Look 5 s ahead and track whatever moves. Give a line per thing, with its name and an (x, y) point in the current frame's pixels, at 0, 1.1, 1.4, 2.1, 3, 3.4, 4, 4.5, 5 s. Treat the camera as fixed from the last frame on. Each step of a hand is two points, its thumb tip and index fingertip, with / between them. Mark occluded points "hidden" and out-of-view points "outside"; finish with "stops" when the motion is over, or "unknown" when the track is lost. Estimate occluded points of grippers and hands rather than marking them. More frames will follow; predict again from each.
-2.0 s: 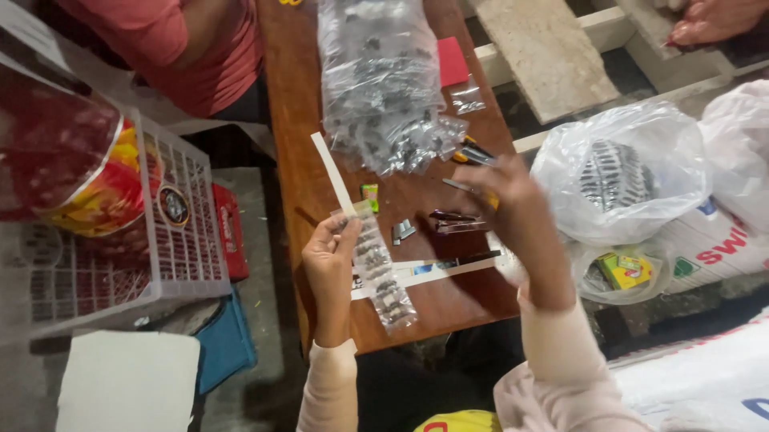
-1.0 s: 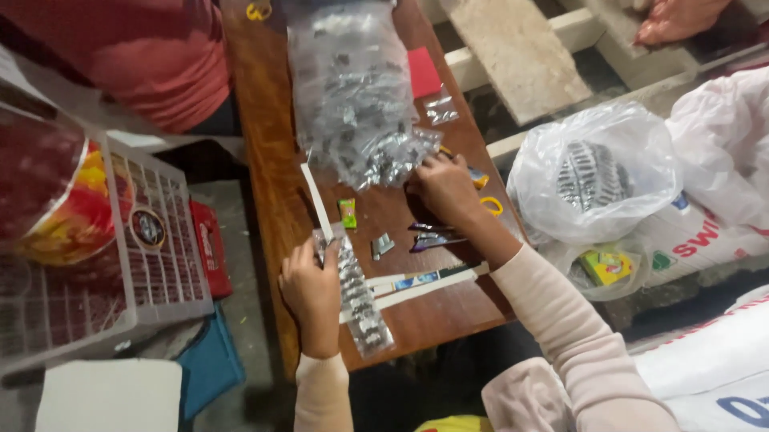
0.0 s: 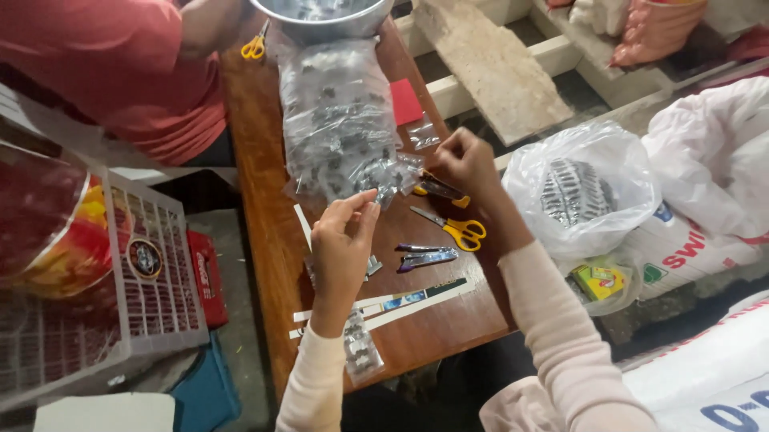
small clear plastic sachet: (422, 133) (436, 140) (436, 143) (438, 135) (371, 203) (384, 211) (369, 211) stops
left hand: (376, 206)/(375, 193) (376, 215)/(381, 205) (379, 217)/(384, 209) (380, 219)/(381, 208) (370, 207)/(365, 202) (375, 213)/(369, 212) stops
right hand: (440, 154)/(442, 151) (442, 134)/(446, 131) (451, 132)/(449, 130) (449, 125)/(453, 123) (376, 201)/(379, 191) (395, 190)/(395, 178) (374, 209)/(369, 195) (377, 209)/(369, 192) (382, 205)/(373, 184)

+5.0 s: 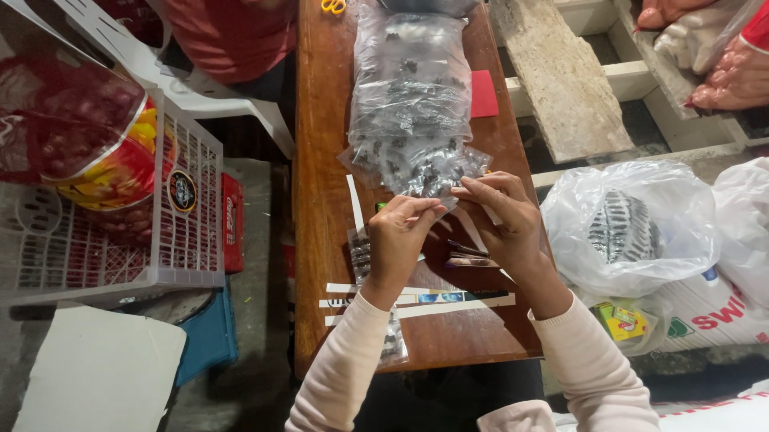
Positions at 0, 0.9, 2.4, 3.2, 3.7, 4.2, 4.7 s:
cardboard strip with attached sachets: (363, 264) (363, 264) (363, 264) (363, 264) (363, 264) (371, 283) (372, 276)
small clear plastic sachet: (448, 202) (450, 206) (449, 202) (510, 120) (496, 127) stops
left hand: (443, 207)/(440, 201) (444, 206)/(440, 202) (451, 210)/(445, 192) (438, 202)/(440, 185) (408, 186)/(406, 170) (343, 250)/(343, 250) (356, 236)/(343, 241)
right hand: (461, 201)/(463, 178) (459, 207)/(469, 185) (466, 198)/(462, 191) (517, 121)/(527, 112) (525, 103)/(527, 105) (387, 274)/(385, 268) (381, 294)/(381, 280)

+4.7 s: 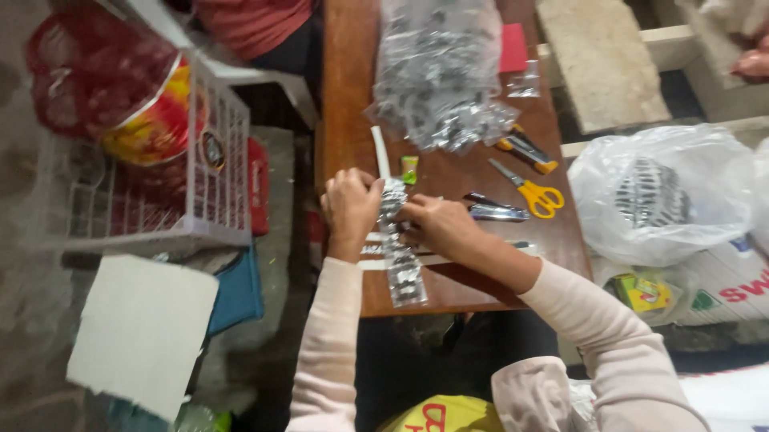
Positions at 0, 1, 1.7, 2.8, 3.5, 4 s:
cardboard strip with attached sachets: (395, 226) (420, 197) (418, 186) (423, 194) (435, 202) (455, 215)
small sachet with dark contents: hidden (469, 118) (457, 122) (436, 151) (439, 164) (501, 111)
left hand: (382, 181)/(369, 187) (418, 165)/(405, 143) (410, 150)/(394, 128) (426, 151)/(422, 142) (440, 162)/(441, 157) (472, 189)/(465, 144)
right hand: (405, 235)/(406, 221) (457, 144)/(466, 97) (455, 130)/(459, 107) (445, 151)/(448, 149) (446, 154)/(446, 155) (512, 104)/(515, 102)

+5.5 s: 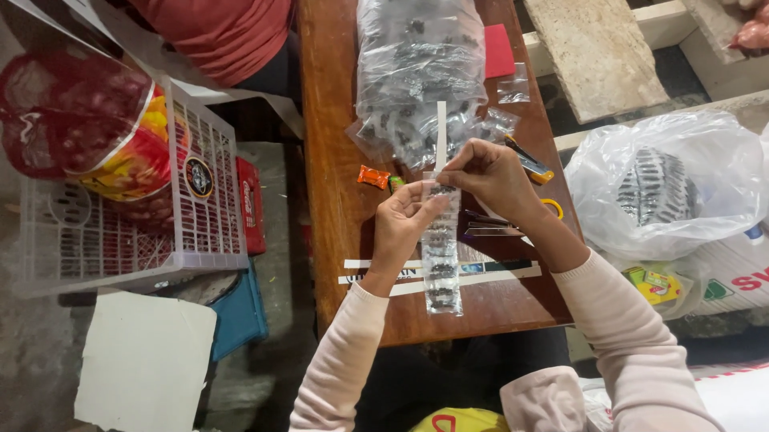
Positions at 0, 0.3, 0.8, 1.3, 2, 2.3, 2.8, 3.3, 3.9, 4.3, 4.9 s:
cardboard strip with attached sachets: (441, 226) (438, 229) (437, 228) (436, 229) (424, 222) (433, 227) (434, 230) (436, 232) (436, 235) (420, 224) (415, 231)
purple metal stapler: (493, 226) (493, 226) (493, 226) (493, 226) (473, 225) (478, 180) (458, 187) (455, 190) (449, 190) (474, 219) (488, 224)
small sachet with dark contents: (441, 192) (440, 198) (437, 196) (436, 199) (422, 189) (434, 195) (432, 200) (436, 208) (437, 210) (418, 191) hidden
left hand: (446, 201)/(436, 182) (440, 195)/(433, 186) (439, 193)/(434, 189) (438, 193)/(433, 187) (422, 186)/(419, 180) (434, 192)/(429, 185) (436, 194)/(433, 187) (434, 198)/(433, 188) (433, 200)/(432, 188) (421, 189)/(418, 180) (410, 190)/(406, 185)
right hand: (430, 181)/(439, 168) (429, 186)/(436, 174) (446, 170)/(449, 167) (444, 179)/(447, 176) (484, 236)/(485, 209) (476, 200)/(469, 161) (443, 209)/(441, 170) (434, 217)/(441, 187) (430, 205)/(439, 188) (474, 242)/(480, 206) (450, 176)/(453, 163)

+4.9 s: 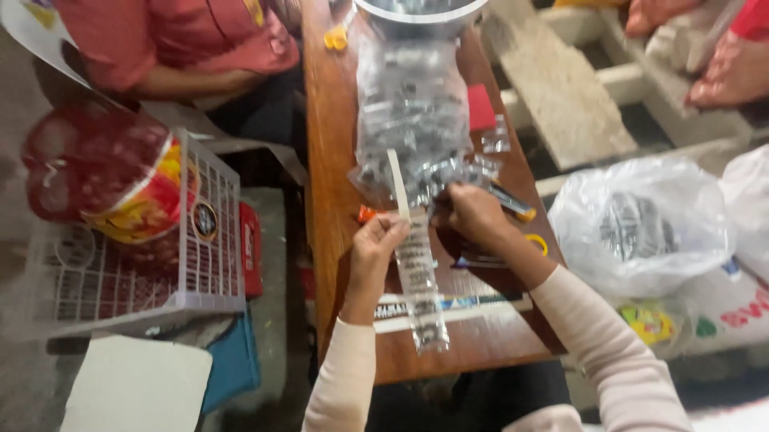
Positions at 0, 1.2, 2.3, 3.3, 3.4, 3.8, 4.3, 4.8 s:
cardboard strip with attached sachets: (415, 262) (424, 264) (434, 266) stops
small sachet with dark contents: (442, 196) (438, 213) (436, 229) (430, 234) stops
left hand: (409, 225)/(405, 220) (422, 226)/(418, 221) (445, 245)/(433, 222) (432, 235)/(428, 227) stops
right hand: (445, 214)/(446, 202) (441, 208)/(442, 199) (436, 217)/(441, 215) (427, 224)/(434, 221) (427, 225)/(434, 221) (440, 210)/(442, 210) (423, 220)/(426, 217) (423, 218)/(428, 220)

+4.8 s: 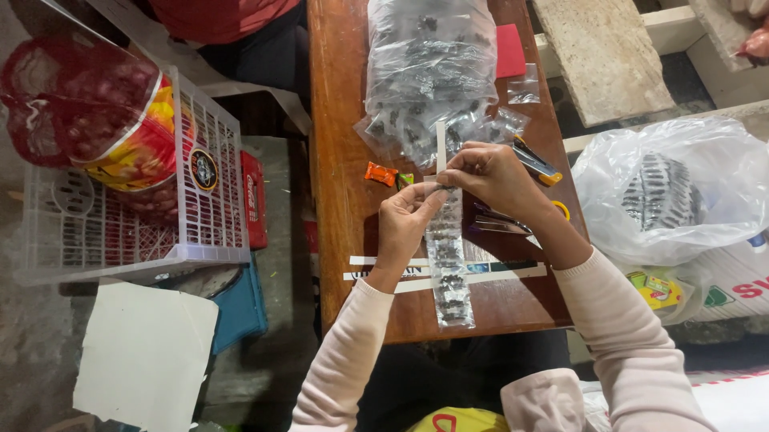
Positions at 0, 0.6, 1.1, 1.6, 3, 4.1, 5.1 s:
purple metal stapler: (499, 221) (499, 221) (499, 221) (499, 221) (485, 213) (491, 166) (473, 187)
right hand: (440, 179)/(446, 180) (439, 180)/(448, 181) (470, 165)/(467, 165) (438, 177)/(444, 182) (488, 231)/(495, 204) (475, 188)/(475, 147) (455, 212)/(458, 183)

